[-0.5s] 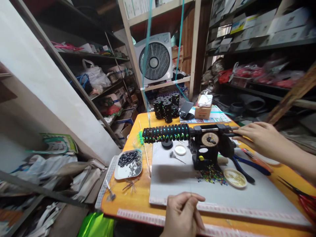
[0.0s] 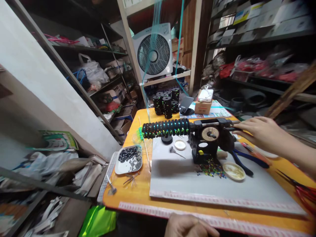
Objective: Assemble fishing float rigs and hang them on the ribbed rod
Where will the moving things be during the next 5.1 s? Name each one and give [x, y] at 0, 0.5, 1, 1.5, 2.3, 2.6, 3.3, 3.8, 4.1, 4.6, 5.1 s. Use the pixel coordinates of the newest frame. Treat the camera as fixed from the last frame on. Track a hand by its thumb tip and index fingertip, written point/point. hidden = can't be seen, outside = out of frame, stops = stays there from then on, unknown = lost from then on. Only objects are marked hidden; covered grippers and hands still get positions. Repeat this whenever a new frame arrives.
right hand: [231, 131]/[233, 127] [232, 136]/[233, 132] [247, 151]/[242, 143] [178, 152]/[172, 159] [194, 195]/[194, 214] unknown

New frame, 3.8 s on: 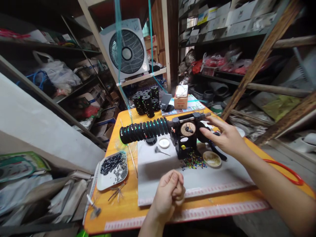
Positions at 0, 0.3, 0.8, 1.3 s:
left hand: [177, 172]/[179, 183] [177, 174]/[179, 185] [179, 179]/[184, 190] [178, 183]/[184, 193]
right hand: [201, 129]/[200, 119] [201, 129]/[199, 119] [200, 110]/[196, 92] [116, 138]/[119, 134]

